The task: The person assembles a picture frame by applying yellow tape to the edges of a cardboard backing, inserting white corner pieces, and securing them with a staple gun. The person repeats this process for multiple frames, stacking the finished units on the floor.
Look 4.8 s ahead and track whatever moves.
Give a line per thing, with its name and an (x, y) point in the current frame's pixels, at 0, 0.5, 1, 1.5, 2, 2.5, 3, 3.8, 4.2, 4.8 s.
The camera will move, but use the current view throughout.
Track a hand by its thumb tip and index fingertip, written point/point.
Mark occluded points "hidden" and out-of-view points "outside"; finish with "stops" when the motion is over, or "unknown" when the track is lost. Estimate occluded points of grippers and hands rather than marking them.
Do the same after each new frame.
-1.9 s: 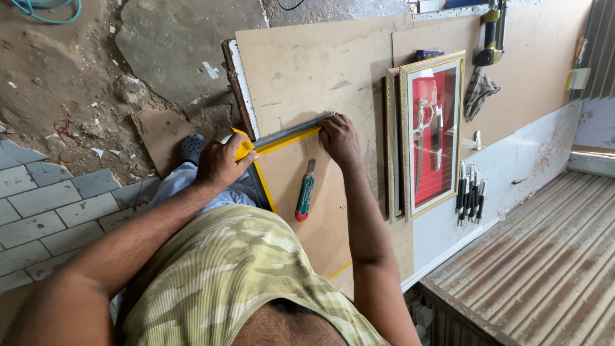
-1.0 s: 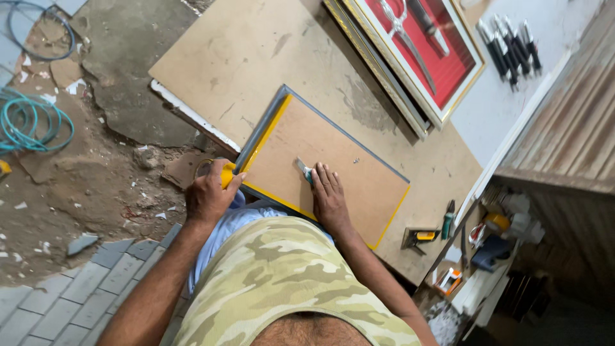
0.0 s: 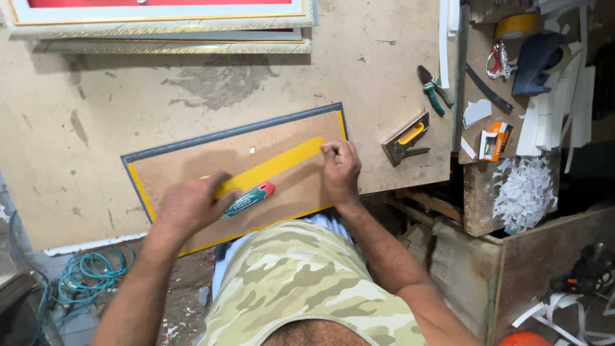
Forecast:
yellow tape roll: (207, 190) (173, 162) (181, 160) (185, 157) (156, 157) (120, 156) (100, 165) (97, 161) (98, 158) (101, 147)
teal and red utility knife: (247, 200) (247, 200) (247, 200) (247, 200) (247, 200) (247, 200) (247, 200) (247, 200) (247, 200) (224, 189)
left hand: (236, 196)/(227, 176) (191, 160)/(181, 155) (197, 158)/(188, 155) (197, 155)/(188, 154) (190, 152)/(187, 153) (148, 159)/(155, 141) (122, 169)/(129, 156) (121, 163)/(128, 149) (127, 159)/(131, 147) (124, 154)/(122, 146)
right hand: (324, 147)/(327, 149) (346, 123)/(348, 124) (346, 122)/(348, 125) (325, 125)/(335, 114) (287, 153)/(324, 116) (296, 142)/(333, 108) (296, 134)/(333, 103) (294, 135)/(333, 106) (144, 187)/(189, 138) (217, 205)/(223, 188)

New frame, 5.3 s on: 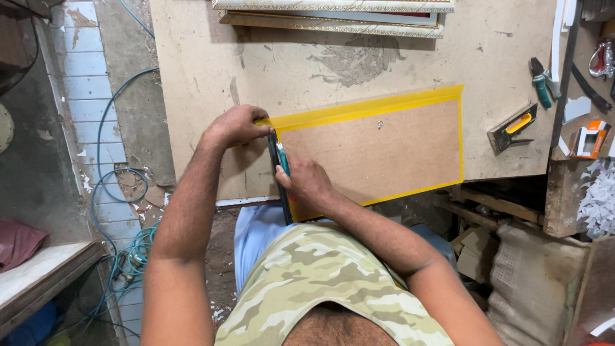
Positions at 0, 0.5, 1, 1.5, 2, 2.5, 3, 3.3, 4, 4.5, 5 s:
picture frame with brown backing and yellow taped edges: (370, 152) (370, 152) (370, 152) (361, 167) (377, 165) (377, 165) (377, 165) (377, 165) (357, 152) (419, 161) (517, 146)
yellow tape roll: (252, 125) (218, 116) (238, 117) stops
teal and red utility knife: (283, 161) (314, 175) (311, 182) (311, 182) (311, 182) (311, 182) (311, 182) (312, 178) (480, 95) stops
white card corner piece: (578, 108) (578, 108) (578, 108) (578, 108) (578, 108) (578, 108) (578, 108) (578, 108) (561, 120) (595, 124) (586, 119)
left hand: (271, 132)/(265, 122) (247, 113)/(246, 109) (284, 136)/(281, 120) (294, 141)/(290, 133) (305, 144)/(302, 140) (307, 146)/(303, 140) (329, 140)/(321, 134) (346, 163)/(317, 153) (400, 199)/(403, 166) (452, 187)/(471, 156) (589, 142)/(600, 118)
right hand: (279, 170)/(285, 158) (312, 185)/(325, 178) (311, 155)/(304, 134) (380, 130)/(381, 116) (444, 118)/(445, 113) (315, 146)/(306, 140) (497, 109)/(498, 103) (520, 150)/(523, 149) (530, 126)/(541, 126) (599, 126)/(598, 126) (559, 135)/(565, 127)

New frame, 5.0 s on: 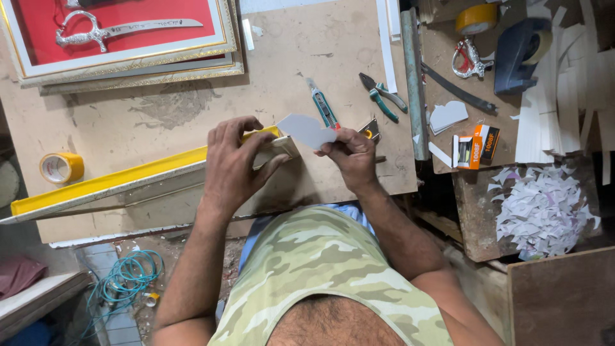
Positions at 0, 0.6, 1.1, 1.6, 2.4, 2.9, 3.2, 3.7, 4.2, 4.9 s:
picture frame with brown backing and yellow taped edges: (154, 183) (162, 178) (165, 178) (151, 201) (193, 198) (185, 199) stops
metal staple gun with yellow grip: (367, 136) (367, 136) (367, 136) (367, 136) (367, 136) (367, 136) (354, 150) (309, 170) (304, 168) (318, 163)
white card corner piece: (307, 131) (288, 131) (292, 128) (291, 162) (288, 162) (291, 159) (293, 160) (292, 158) (293, 156) (279, 161)
left hand: (282, 159)/(267, 135) (282, 140)/(270, 118) (284, 137)/(278, 127) (287, 175)/(280, 158) (235, 216)/(235, 193) (296, 177)/(288, 159) (295, 174)/(286, 161) (294, 172)/(286, 160) (296, 172)/(287, 158) (159, 221)/(124, 236)
right hand: (324, 146)/(327, 137) (301, 138)/(305, 125) (304, 137)/(315, 123) (288, 170)/(297, 155) (300, 176)/(298, 173) (305, 173)/(296, 167) (344, 173)/(347, 146) (309, 178)/(319, 173) (298, 176)/(316, 171) (304, 172)/(319, 159)

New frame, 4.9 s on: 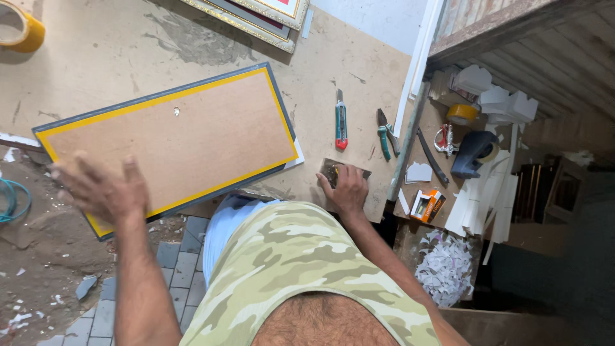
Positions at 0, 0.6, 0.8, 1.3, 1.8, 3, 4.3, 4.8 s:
picture frame with brown backing and yellow taped edges: (175, 146) (139, 204) (181, 216) (223, 183) (277, 188) (233, 183) (174, 159) (181, 158)
metal staple gun with yellow grip: (342, 174) (338, 185) (338, 185) (338, 185) (338, 185) (338, 185) (338, 185) (316, 184)
white card corner piece: (297, 156) (291, 159) (288, 160) (315, 169) (364, 183) hidden hidden hidden
white card corner piece: (418, 172) (418, 172) (418, 172) (411, 184) (411, 184) (352, 152) (282, 181) (282, 181)
left hand: (131, 158)/(72, 156) (102, 294)/(85, 279) (154, 263)/(136, 245) (239, 222)/(223, 202) (293, 223)/(283, 214) (389, 193)/(400, 174) (277, 212)/(271, 177) (281, 194)/(273, 185)
right hand: (317, 176)/(335, 170) (283, 171)/(279, 154) (297, 170)/(294, 153) (402, 190)/(417, 187) (431, 181)/(430, 179) (392, 170)/(421, 164) (288, 192)/(279, 189) (318, 208)/(323, 186)

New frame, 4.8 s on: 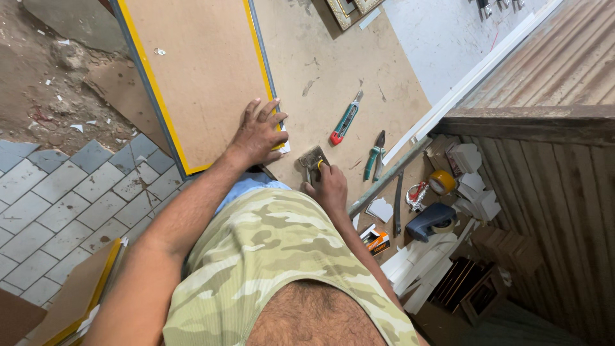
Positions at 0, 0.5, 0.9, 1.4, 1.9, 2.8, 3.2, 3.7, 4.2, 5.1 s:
picture frame with brown backing and yellow taped edges: (197, 58) (197, 58) (197, 58) (204, 45) (225, 66) stops
metal staple gun with yellow grip: (313, 163) (291, 158) (291, 158) (328, 163) (338, 135) (330, 120) (334, 121) (340, 118) (334, 119) (333, 122)
open orange and white staple box: (371, 237) (371, 237) (371, 237) (371, 237) (371, 237) (399, 228) (408, 229) (428, 221) (421, 217) (443, 209)
left hand: (281, 155)/(279, 142) (280, 153)/(279, 141) (280, 153)/(280, 141) (298, 156)/(305, 115) (350, 140)/(347, 129) (337, 127)/(326, 111) (339, 132)/(327, 114) (344, 132)/(338, 109) (340, 138)/(338, 118) (337, 142)/(337, 120)
right hand: (306, 186)/(321, 168) (288, 167)/(300, 169) (282, 163)/(296, 168) (322, 171)/(329, 175) (377, 162)/(396, 153) (387, 225)/(385, 224) (380, 223)/(390, 224) (388, 223)/(392, 221) (391, 220)/(403, 218) (400, 228)/(403, 230)

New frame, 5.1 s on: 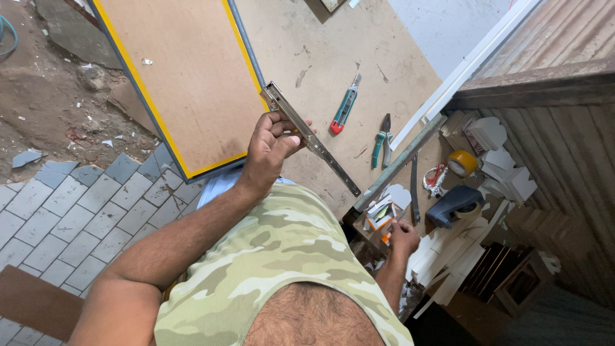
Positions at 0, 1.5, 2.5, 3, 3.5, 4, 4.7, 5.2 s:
metal staple gun with yellow grip: (291, 117) (306, 129) (278, 119) (320, 135) (340, 145) (326, 157) (313, 154) (293, 148)
left hand: (293, 139)/(292, 116) (317, 160)/(311, 136) (301, 147)/(285, 114) (335, 166)/(324, 135) (341, 172)/(350, 143) (278, 161)/(282, 126) (277, 146)/(275, 136) (276, 142)/(276, 134)
right hand: (393, 219)/(397, 221) (323, 144)/(325, 131) (375, 170)/(357, 163) (412, 160)/(350, 121) (383, 126)/(342, 116) (321, 164)/(333, 162) (306, 162)/(320, 162) (287, 156)/(303, 158)

